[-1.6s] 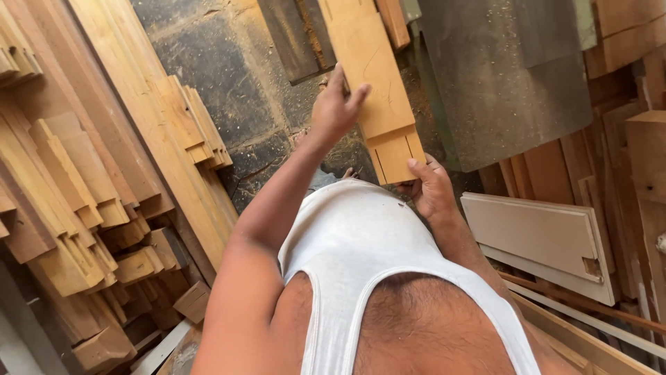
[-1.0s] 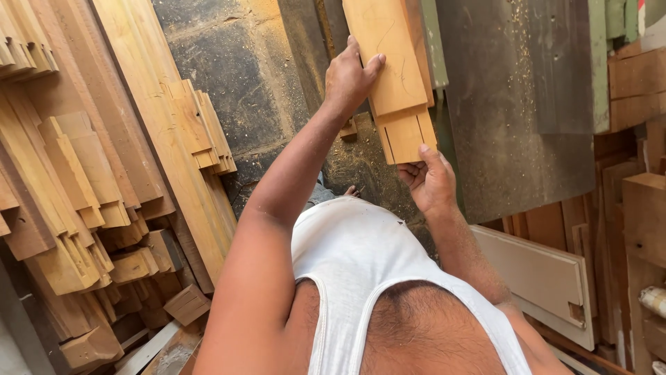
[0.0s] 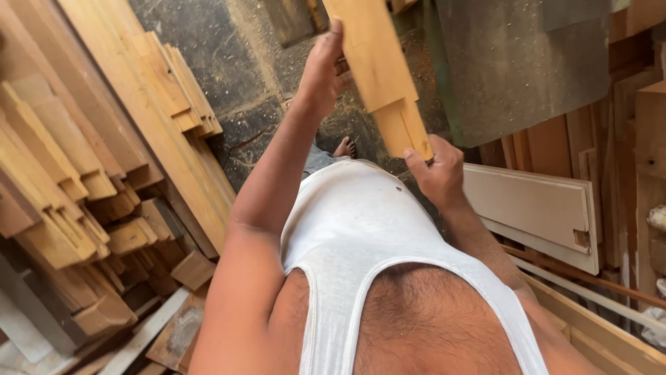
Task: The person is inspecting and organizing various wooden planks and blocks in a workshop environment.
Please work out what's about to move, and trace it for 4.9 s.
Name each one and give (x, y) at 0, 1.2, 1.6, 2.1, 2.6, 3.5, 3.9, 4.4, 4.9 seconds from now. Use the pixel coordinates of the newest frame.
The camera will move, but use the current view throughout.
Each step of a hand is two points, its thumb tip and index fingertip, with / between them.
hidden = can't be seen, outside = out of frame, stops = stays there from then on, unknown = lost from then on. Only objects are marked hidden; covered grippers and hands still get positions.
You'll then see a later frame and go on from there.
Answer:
narrow tenoned wooden plank: (376, 52) (233, 104) (150, 71) stops
narrow tenoned wooden plank: (44, 141) (44, 141) (44, 141) (44, 141) outside (219, 61) (309, 13) outside outside
left hand: (345, 33)/(345, 33) (209, 274)/(205, 276) (180, 271)/(180, 271) (119, 205)/(118, 209) (63, 206)/(76, 203) (219, 98)/(228, 78) (309, 32)/(280, 1) outside outside
right hand: (407, 151)/(412, 146) (206, 159)/(207, 158) (215, 182)/(215, 179) (217, 105)/(220, 102) (199, 108)/(205, 97) (267, 125)/(269, 89) (352, 119)/(349, 113) (381, 58)/(368, 68) (380, 37)/(367, 50)

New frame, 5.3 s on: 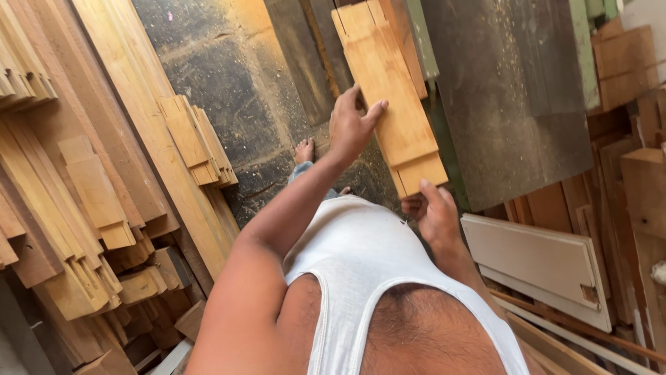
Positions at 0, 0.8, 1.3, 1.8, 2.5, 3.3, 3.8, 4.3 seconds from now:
narrow tenoned wooden plank: (390, 99) (390, 110) (389, 75) (383, 56) (396, 129) (312, 146) (237, 164) (169, 133)
left hand: (383, 103)/(361, 88) (381, 115)/(360, 91) (385, 75)/(354, 54) (379, 51)/(345, 35) (360, 114)/(390, 125) (267, 189)/(262, 179) (194, 322)/(190, 323) (165, 267)/(159, 268)
right hand: (425, 183)/(410, 187) (432, 185)/(427, 177) (424, 149)/(412, 154) (416, 124)/(406, 132) (426, 226)/(436, 219) (342, 226)/(345, 209) (224, 202)/(225, 198) (223, 208)/(224, 207)

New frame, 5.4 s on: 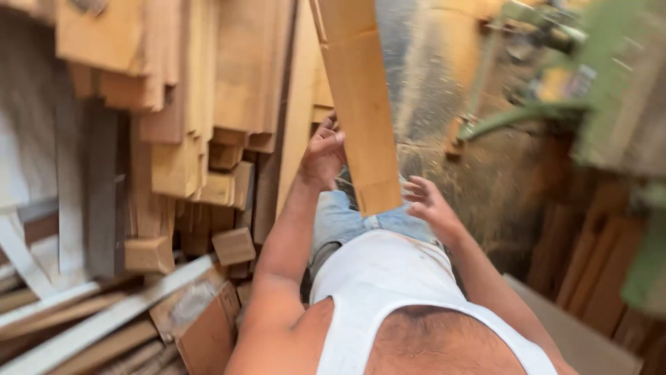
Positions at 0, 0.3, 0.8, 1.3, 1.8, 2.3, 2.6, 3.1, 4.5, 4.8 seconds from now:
narrow tenoned wooden plank: (359, 99) (481, 172) (608, 214) (645, 164) (650, 137) (635, 195) outside (617, 198) (635, 110) (626, 135)
left hand: (343, 134)/(349, 106) (467, 174)/(478, 156) (636, 233)/(621, 191) outside/(644, 144) outside/(646, 112) outside/(637, 179) outside outside/(658, 188) outside/(655, 108) outside/(654, 140)
right hand: (412, 203)/(412, 180) (476, 282)/(488, 257) (618, 326)/(606, 309) (658, 283)/(633, 271) outside/(640, 249) outside/(641, 312) outside outside/(647, 296) outside/(659, 234) outside/(655, 261)

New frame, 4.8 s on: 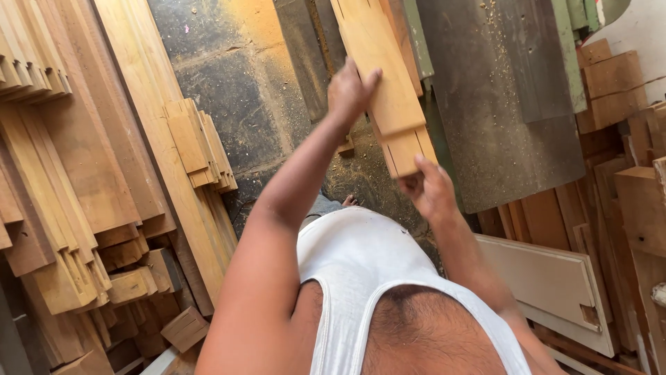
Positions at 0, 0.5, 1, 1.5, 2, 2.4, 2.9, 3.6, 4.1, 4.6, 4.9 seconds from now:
narrow tenoned wooden plank: (382, 71) (387, 129) (317, 144) (255, 170) (193, 141) stops
wide tenoned wooden board: hidden hidden hidden hidden hidden hidden (14, 98) outside outside (170, 175) (198, 244)
left hand: (379, 73)/(357, 69) (371, 179)/(387, 153) (279, 202)/(262, 182) (235, 333)/(227, 333) (220, 322)/(216, 323) (182, 278)/(178, 280) (127, 162)/(125, 167) outside/(15, 119) (17, 126)/(8, 121) (159, 255)/(152, 242) (189, 280)/(207, 242)
right hand: (417, 156)/(410, 157) (449, 225)/(459, 214) (360, 227)/(360, 215) (240, 215)/(238, 213) (236, 251)/(239, 249) (284, 177)/(285, 174) (269, 133)/(273, 131) (261, 105)/(269, 101) (103, 91)/(117, 95) (209, 196)/(211, 184) (269, 279)/(248, 245)

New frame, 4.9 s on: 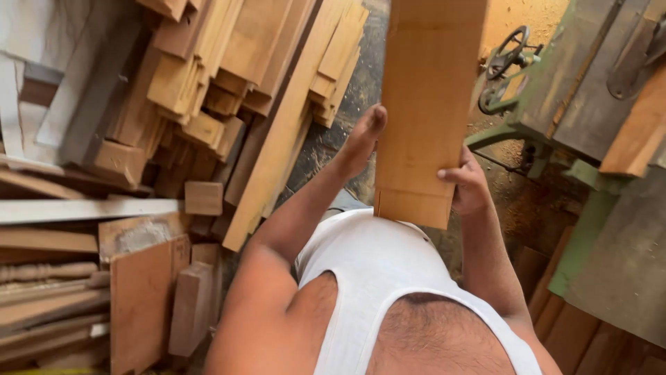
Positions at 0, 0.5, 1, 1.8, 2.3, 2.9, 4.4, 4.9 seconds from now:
wide tenoned wooden board: (430, 94) (457, 167) (615, 192) (662, 141) outside outside outside outside
left hand: (379, 118)/(392, 109) (433, 133)/(480, 141) (581, 169)/(563, 143) (627, 132)/(605, 102) (634, 107)/(609, 76) (643, 157)/(614, 151) (638, 118)/(610, 93) (652, 106)/(627, 88)
right hand: (444, 174)/(436, 137) (497, 312)/(492, 244) (558, 279)/(542, 271) (611, 229)/(589, 223) (633, 200)/(609, 197) (618, 261)/(593, 254) (633, 214)/(611, 212) (649, 200)/(629, 198)

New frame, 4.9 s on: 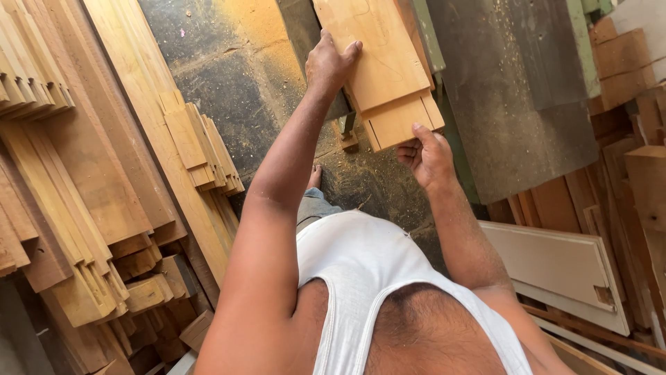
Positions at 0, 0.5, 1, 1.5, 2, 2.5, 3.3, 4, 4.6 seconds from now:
wide tenoned wooden board: (373, 44) (373, 177) (298, 247) (226, 229) (137, 209) (54, 208) (38, 210) (57, 221) (57, 221)
wide tenoned wooden board: hidden hidden hidden hidden hidden hidden hidden outside (98, 216)
left hand: (358, 45)/(334, 41) (345, 134)/(374, 127) (266, 201)/(290, 177) (244, 234)/(257, 231) (235, 320)/(239, 326) (227, 323)/(236, 323) (235, 303)/(247, 303) (209, 291)/(217, 290) (76, 218)/(108, 191)
right hand: (417, 127)/(407, 134) (446, 234)/(450, 226) (390, 246)/(396, 237) (282, 219)/(285, 212) (195, 202)/(201, 202) (126, 229)/(134, 223) (75, 208)/(93, 202) outside (151, 275)/(155, 266)

